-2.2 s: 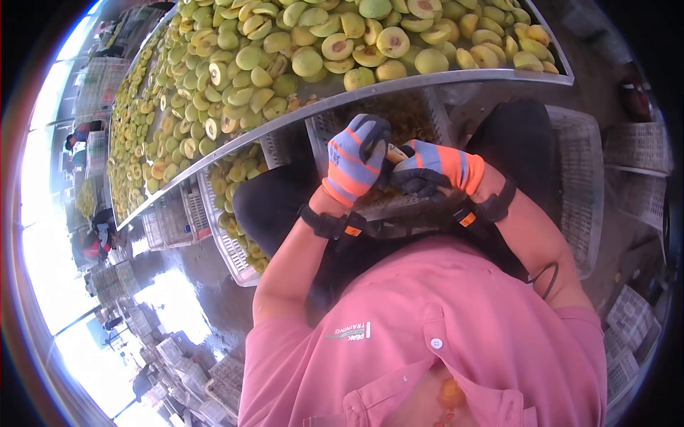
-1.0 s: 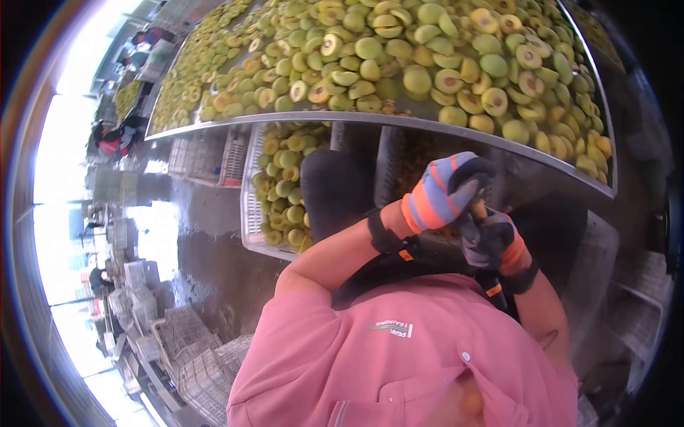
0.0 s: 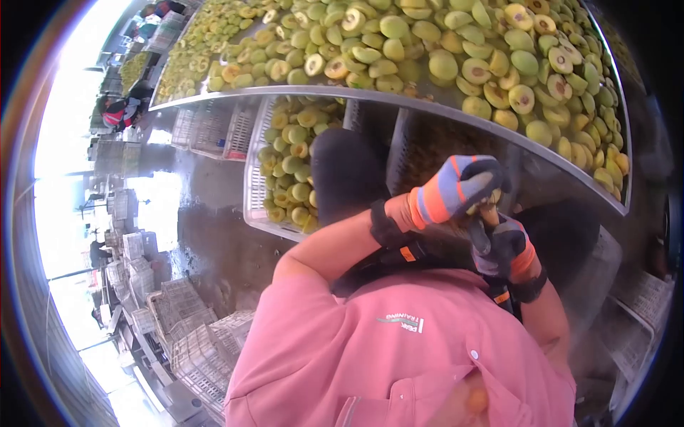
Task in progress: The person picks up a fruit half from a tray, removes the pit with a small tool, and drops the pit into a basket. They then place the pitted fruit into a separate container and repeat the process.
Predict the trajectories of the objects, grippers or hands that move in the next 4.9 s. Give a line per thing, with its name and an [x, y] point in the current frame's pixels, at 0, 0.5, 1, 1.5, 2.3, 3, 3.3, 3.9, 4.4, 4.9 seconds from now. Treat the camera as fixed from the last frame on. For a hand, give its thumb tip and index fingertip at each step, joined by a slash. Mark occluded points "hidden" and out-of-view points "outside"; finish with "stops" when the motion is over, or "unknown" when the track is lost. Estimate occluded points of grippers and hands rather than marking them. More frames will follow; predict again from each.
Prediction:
small wooden-handled pitting tool: [489, 215] [480, 229] [504, 218] [471, 182] [460, 189] [465, 180] [499, 148] [500, 159] [479, 169] [482, 181]
green fruit half: [487, 197] [478, 212] [493, 169] [280, 171] hidden hidden hidden hidden hidden hidden
green fruit half: hidden hidden hidden hidden hidden [368, 46] [480, 131] [472, 145] [476, 151] [481, 162]
brown fruit pit: hidden hidden hidden hidden hidden hidden [479, 130] [473, 146] [476, 153] hidden
left hand: [495, 180]/[503, 192] [482, 213]/[487, 203] [502, 152]/[505, 154] [264, 164]/[272, 155] [315, 194]/[301, 190] [373, 60]/[371, 43] [459, 143]/[482, 126] [471, 124]/[473, 121] [470, 123]/[480, 135] [482, 155]/[490, 152]
right hand: [498, 229]/[483, 241] [482, 247]/[472, 251] [497, 240]/[489, 244] [465, 191]/[462, 185] [456, 202]/[456, 194] [460, 193]/[462, 186] [488, 156]/[473, 162] [488, 165]/[489, 151] [468, 181]/[466, 178] [462, 189]/[457, 184]

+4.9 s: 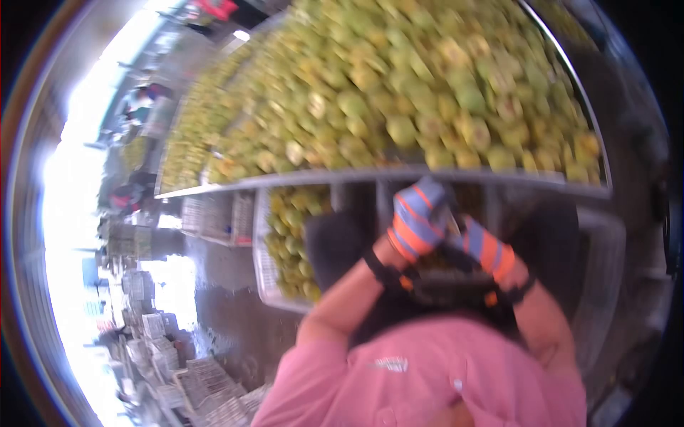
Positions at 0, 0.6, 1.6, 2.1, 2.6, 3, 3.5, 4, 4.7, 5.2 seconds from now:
small wooden-handled pitting tool: [453, 226] [460, 254] [449, 225] [448, 206] [460, 201] [458, 202] [479, 191] [458, 199] [451, 216] [458, 219]
green fruit half: [441, 212] [456, 233] hidden hidden hidden hidden hidden hidden hidden hidden
green fruit half: hidden hidden hidden [369, 148] [433, 187] [442, 193] [465, 188] [427, 194] [438, 194] [447, 201]
brown fruit pit: hidden hidden [445, 217] [450, 184] hidden hidden hidden hidden hidden hidden
left hand: [441, 206]/[447, 202] [461, 228]/[467, 223] [368, 155]/[351, 137] [358, 137]/[367, 133] [441, 199]/[434, 176] [441, 198]/[444, 177] [463, 205]/[457, 167] [435, 196]/[433, 178] [449, 191]/[450, 182] [456, 205]/[457, 191]
right hand: [436, 239]/[431, 235] [460, 278]/[445, 277] [445, 242]/[448, 236] [444, 219]/[445, 205] [454, 215]/[453, 202] [449, 213]/[448, 204] [471, 198]/[461, 205] [449, 214]/[454, 199] [440, 229]/[442, 235] [448, 236]/[455, 244]

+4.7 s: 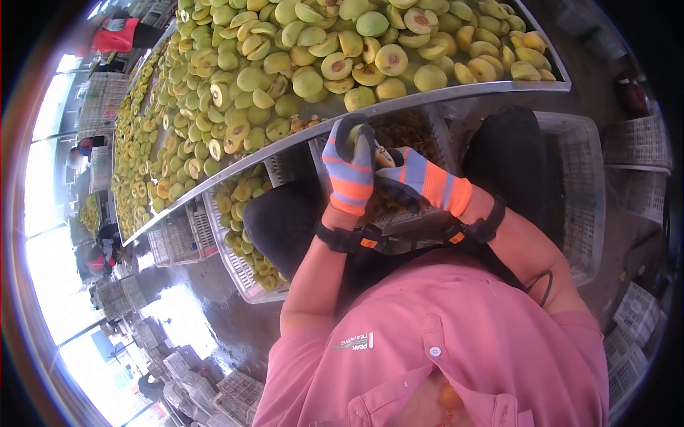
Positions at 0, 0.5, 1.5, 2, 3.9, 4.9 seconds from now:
small wooden-handled pitting tool: [383, 158] [393, 159] [404, 172] [409, 217] [374, 152] [382, 158]
green fruit half: [358, 140] [372, 144] [385, 154] [402, 196] hidden hidden
green fruit half: hidden hidden hidden hidden [320, 147] [365, 150]
left hand: [369, 132]/[368, 122] [384, 145]/[380, 129] [390, 153]/[394, 136] [400, 196]/[409, 188] [322, 148]/[318, 122] [357, 141]/[364, 127]
right hand: [373, 177]/[379, 183] [387, 181]/[399, 187] [404, 196]/[409, 199] [421, 237]/[413, 248] [368, 169]/[361, 158] [377, 177]/[376, 170]

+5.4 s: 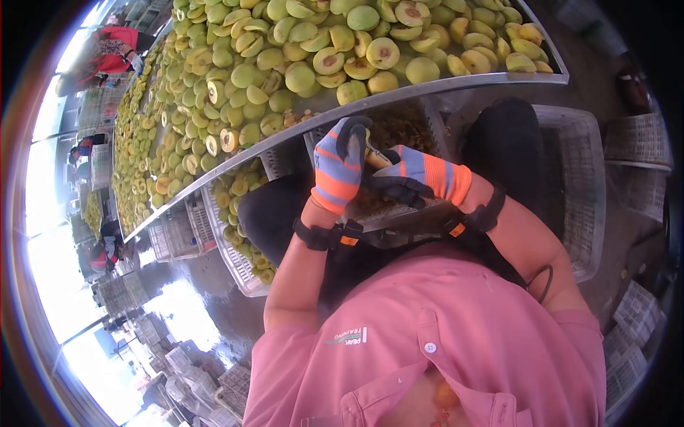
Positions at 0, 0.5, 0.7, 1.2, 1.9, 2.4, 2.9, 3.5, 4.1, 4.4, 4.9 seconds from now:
small wooden-handled pitting tool: [377, 159] [382, 170] [383, 174] [384, 188] [377, 160] [369, 169] [379, 137] [381, 132] [372, 147] [369, 155] [375, 152]
green fruit half: [363, 143] [367, 156] [368, 159] [374, 171] hidden hidden hidden hidden hidden hidden hidden
green fruit half: hidden hidden hidden hidden hidden hidden [289, 118] [356, 149] [351, 148] [353, 150] [362, 147]
brown fruit pit: hidden hidden hidden hidden hidden hidden [291, 118] [358, 150] [352, 149] hidden hidden
left hand: [361, 128]/[369, 126] [368, 142]/[369, 140] [370, 142]/[370, 148] [371, 152]/[382, 162] [221, 219]/[212, 212] [262, 93]/[250, 95] [287, 123]/[285, 114] [357, 140]/[352, 122] [322, 128]/[344, 125] [336, 132]/[348, 129] [351, 135]/[360, 128]
right hand: [372, 183]/[377, 189] [376, 193]/[384, 194] [381, 194]/[390, 192] [387, 209]/[391, 217] [370, 177]/[381, 186] [366, 188]/[370, 188] [372, 156]/[368, 156] [371, 148]/[368, 137] [368, 166]/[371, 157] [363, 173]/[362, 165] [373, 169]/[375, 161]

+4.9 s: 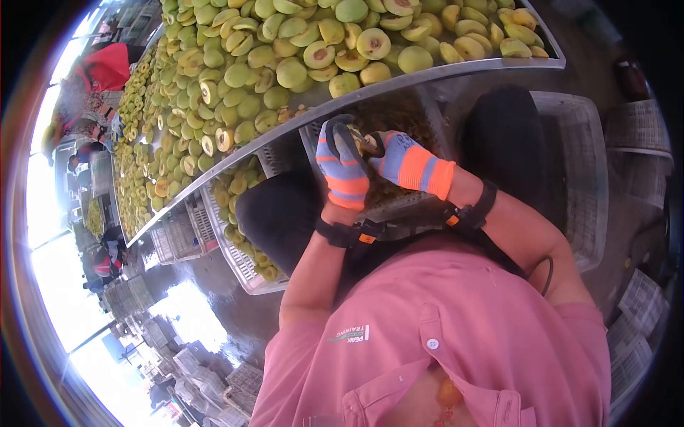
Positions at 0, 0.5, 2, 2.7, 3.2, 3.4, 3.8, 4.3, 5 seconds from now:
small wooden-handled pitting tool: [370, 144] [369, 151] [384, 167] [375, 153] [379, 161] [375, 157] [382, 162] stops
green fruit half: [355, 139] [355, 147] [366, 158] [362, 149] [364, 157] [353, 145] [365, 158] [369, 154] [370, 147]
left hand: [344, 127]/[352, 120] [345, 132]/[353, 129] [357, 146]/[358, 145] [355, 134]/[363, 131] [367, 136]/[370, 133] [360, 133]/[363, 123] [365, 138]/[372, 139] [368, 137]/[373, 135] [368, 137]/[379, 134]
right hand: [368, 162]/[370, 153] [371, 170]/[375, 163] [375, 185]/[372, 181] [371, 170]/[373, 168] [384, 182]/[389, 177] [375, 181]/[383, 184] [387, 189]/[391, 188] [387, 181]/[389, 180] [387, 189]/[393, 193]

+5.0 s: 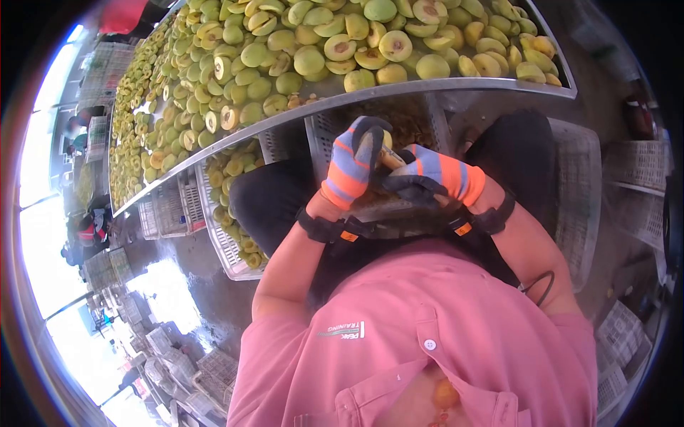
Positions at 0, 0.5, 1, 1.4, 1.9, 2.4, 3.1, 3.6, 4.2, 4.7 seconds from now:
small wooden-handled pitting tool: [392, 160] [390, 174] [386, 119] [369, 149] [394, 150] [372, 151] [367, 161] [371, 160] stops
green fruit half: [382, 143] [347, 163] [221, 200] hidden hidden hidden hidden hidden hidden hidden
brown fruit pit: hidden [372, 162] [383, 108] hidden hidden hidden hidden hidden hidden hidden
left hand: [381, 133]/[391, 132] [365, 167]/[358, 149] [199, 207]/[211, 181] [233, 248]/[238, 243] [226, 223]/[221, 222] [225, 175]/[211, 177] [236, 180]/[226, 168] [236, 178]/[228, 167] [253, 160]/[238, 148] [216, 167]/[206, 167]
right hand: [391, 187]/[396, 191] [389, 194]/[390, 203] [382, 116]/[380, 123] [366, 155]/[376, 165] [397, 147]/[389, 157] [367, 159]/[376, 162] [365, 168]/[371, 171] [369, 167]/[373, 170] stops

